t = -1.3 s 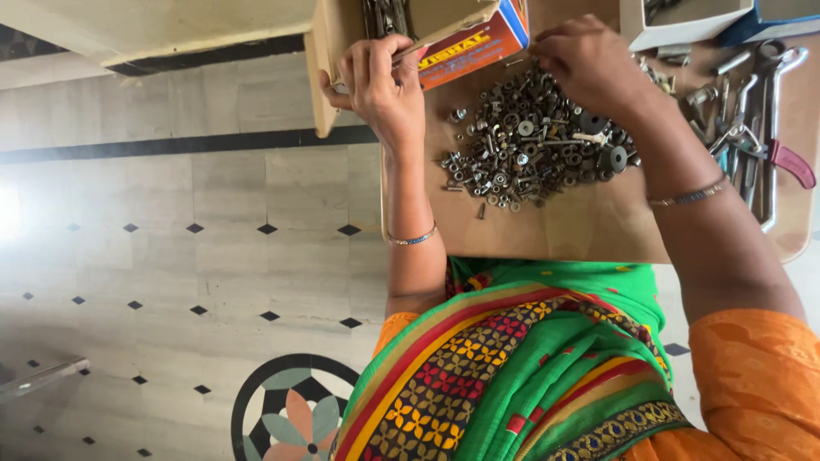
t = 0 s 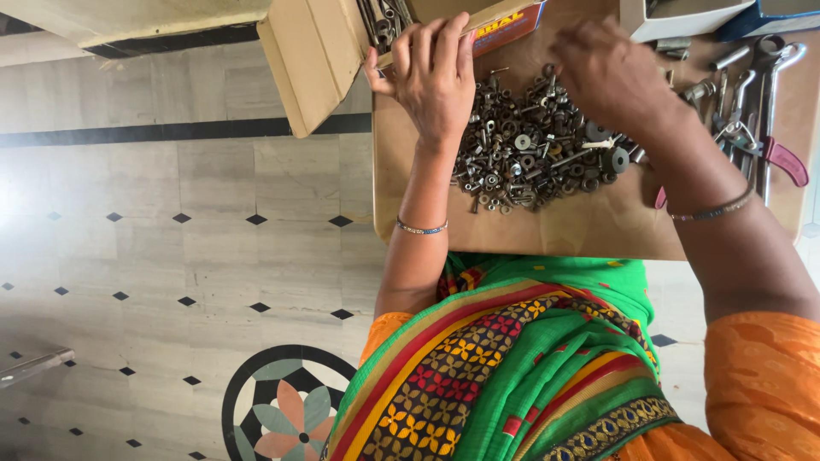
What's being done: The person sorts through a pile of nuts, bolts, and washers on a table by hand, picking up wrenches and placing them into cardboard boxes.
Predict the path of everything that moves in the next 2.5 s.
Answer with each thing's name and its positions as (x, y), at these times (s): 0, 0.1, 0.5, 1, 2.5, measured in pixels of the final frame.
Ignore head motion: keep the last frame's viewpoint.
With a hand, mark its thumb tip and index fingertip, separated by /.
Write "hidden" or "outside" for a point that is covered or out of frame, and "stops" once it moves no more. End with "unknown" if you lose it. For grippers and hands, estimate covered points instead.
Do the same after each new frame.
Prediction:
open cardboard box with orange printed side: (429, 15) (431, 12) outside outside outside
left hand: (465, 27)/(458, 17) (470, 29)/(460, 13) (484, 27)/outside (474, 45)/(463, 39) (520, 28)/outside
right hand: (559, 74)/(560, 60) (569, 50)/(581, 42) (576, 59)/(581, 51) (586, 63)/(581, 51) (589, 26)/(585, 1)

